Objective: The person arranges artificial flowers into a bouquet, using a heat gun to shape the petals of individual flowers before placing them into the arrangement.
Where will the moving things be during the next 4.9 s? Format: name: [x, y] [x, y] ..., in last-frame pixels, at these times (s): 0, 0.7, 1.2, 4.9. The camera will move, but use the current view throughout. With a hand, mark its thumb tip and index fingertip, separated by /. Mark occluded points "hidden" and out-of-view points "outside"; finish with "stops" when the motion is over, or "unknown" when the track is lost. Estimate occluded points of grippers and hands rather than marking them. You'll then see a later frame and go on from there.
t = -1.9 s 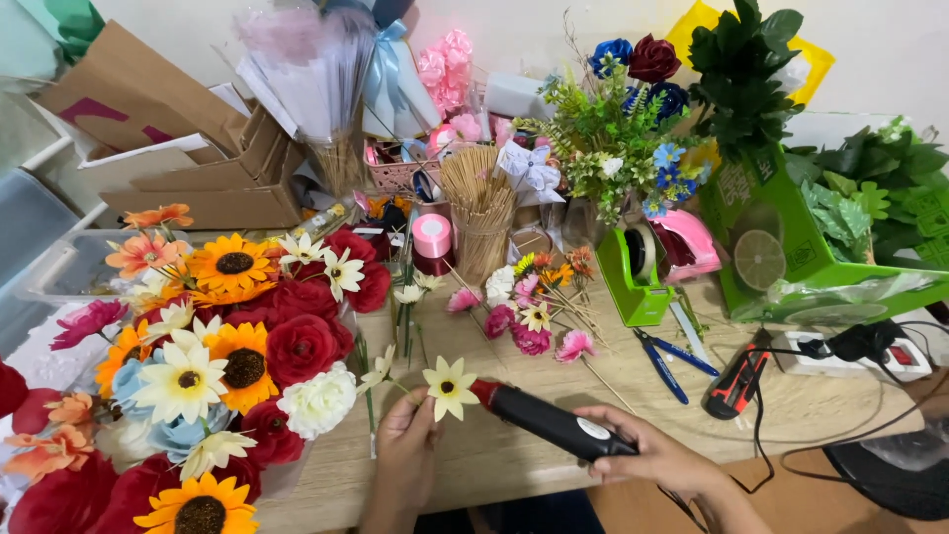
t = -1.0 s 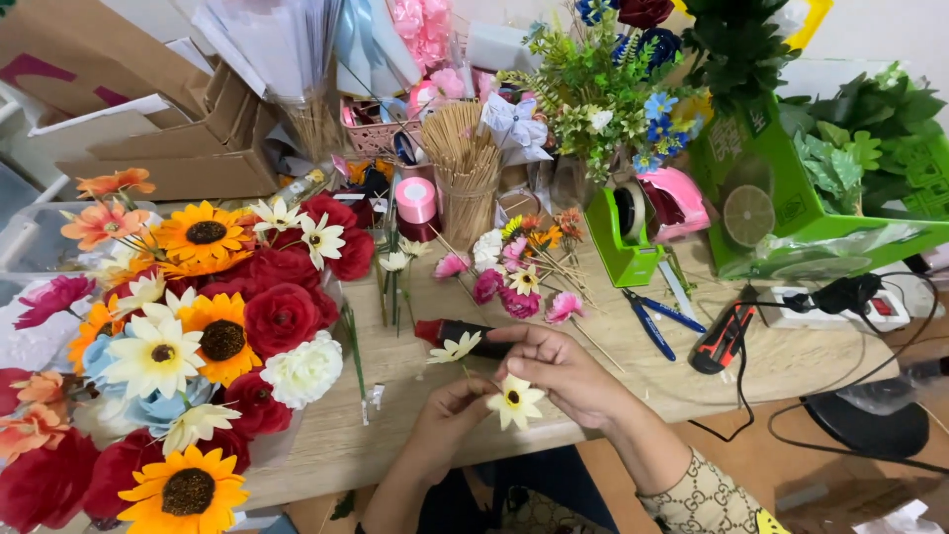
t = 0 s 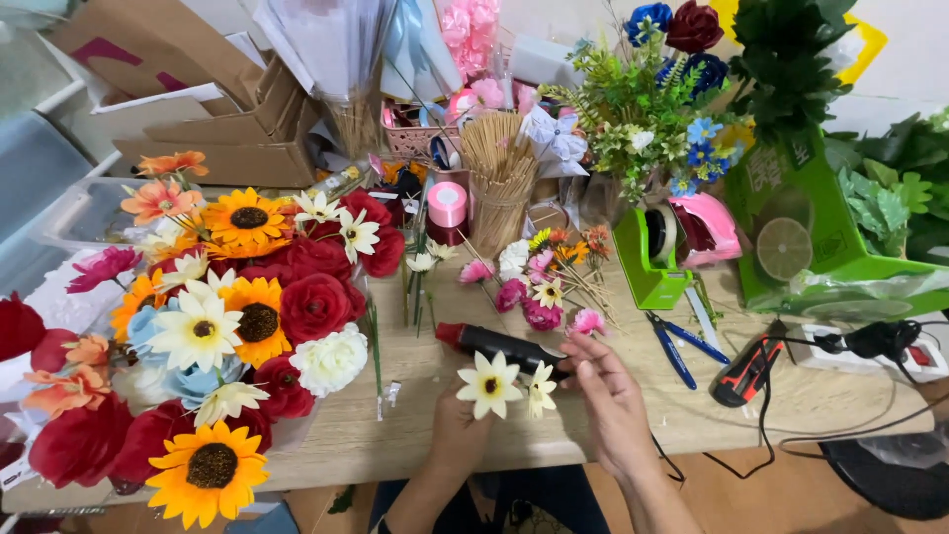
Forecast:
cream two-bloom daisy sprig: [507, 387] [527, 416] [485, 387] [237, 237]
left hand: [508, 399]/[513, 386] [504, 406]/[514, 396] [469, 408]/[477, 385] unknown
right hand: [577, 370]/[568, 340] [517, 398]/[514, 355] [487, 399]/[492, 379] [220, 245]/[218, 227]

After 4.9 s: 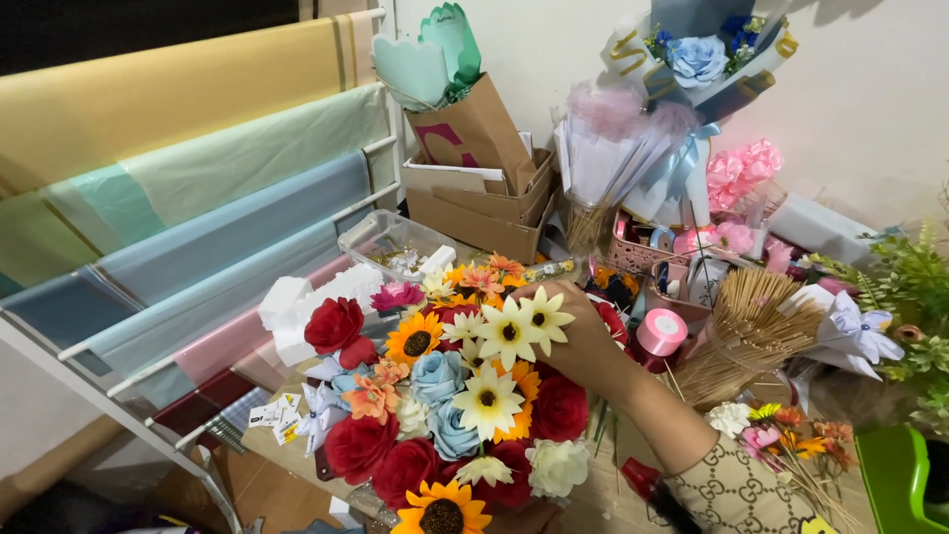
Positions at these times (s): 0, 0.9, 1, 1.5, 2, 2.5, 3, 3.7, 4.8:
black heat gun with red nozzle: [663, 501] [663, 501] [663, 501] [690, 519] outside outside outside [764, 445] outside
cream two-bloom daisy sprig: [632, 379] [632, 379] [632, 379] [632, 379] [632, 379] [649, 381] [660, 358] [668, 373] [673, 385]
right hand: [511, 329]/[511, 311] [534, 347]/[534, 310] [567, 355]/[564, 308] outside/[741, 526] outside outside outside [810, 531]/[782, 482] outside

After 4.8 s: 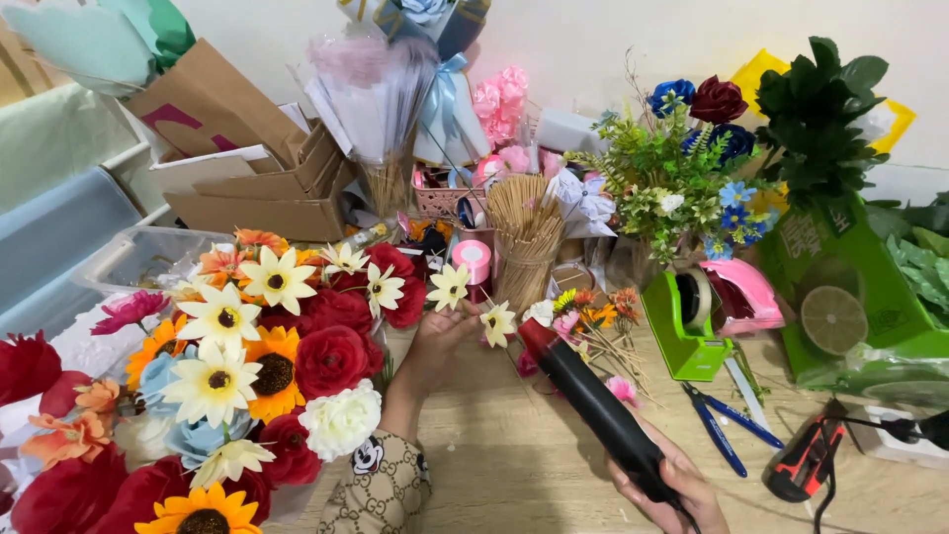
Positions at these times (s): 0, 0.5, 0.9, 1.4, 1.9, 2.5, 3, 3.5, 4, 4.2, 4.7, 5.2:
black heat gun with red nozzle: [596, 408] [588, 410] [585, 409] [580, 407] [580, 409] [605, 418] [605, 425] [599, 429] [593, 432] [585, 430] [601, 414] [599, 443]
cream two-bloom daisy sprig: [472, 304] [473, 304] [477, 305] [481, 310] [491, 315] stops
left hand: [478, 319]/[480, 316] [480, 323]/[477, 315] [483, 325]/[479, 319] [488, 331]/[484, 327] [494, 339]/[492, 334] [496, 342]/[494, 339] [499, 345]/[492, 342] [503, 349]/[492, 346] [500, 346]/[490, 342] [503, 348]/[494, 344] [498, 343]/[487, 340] [499, 340]/[485, 337]
right hand: [665, 463]/[611, 401] [656, 466]/[606, 408] [650, 461]/[604, 405] [642, 456]/[598, 402] [638, 454]/[597, 402] [661, 471]/[623, 409] [661, 477]/[630, 411] [659, 481]/[623, 415] [655, 485]/[615, 415] [640, 477]/[607, 411] [649, 462]/[626, 400] [650, 490]/[621, 426]

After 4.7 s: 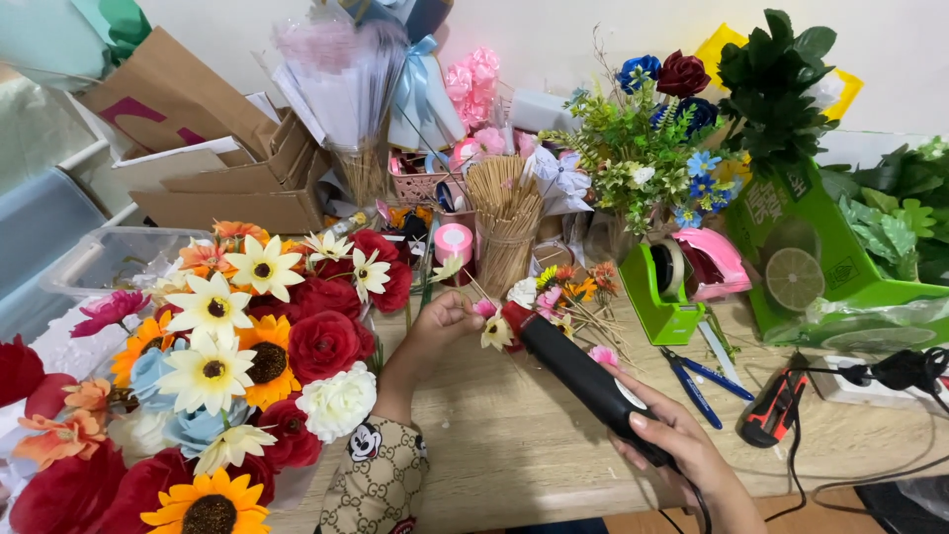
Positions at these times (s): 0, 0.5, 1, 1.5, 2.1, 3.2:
black heat gun with red nozzle: [584, 378] [584, 406] [573, 401] [584, 389] [585, 408] [607, 406]
right hand: [630, 419]/[607, 365] [633, 444]/[603, 389] [625, 445]/[596, 388] [633, 431]/[606, 374] [633, 446]/[603, 388] [645, 444]/[619, 383]

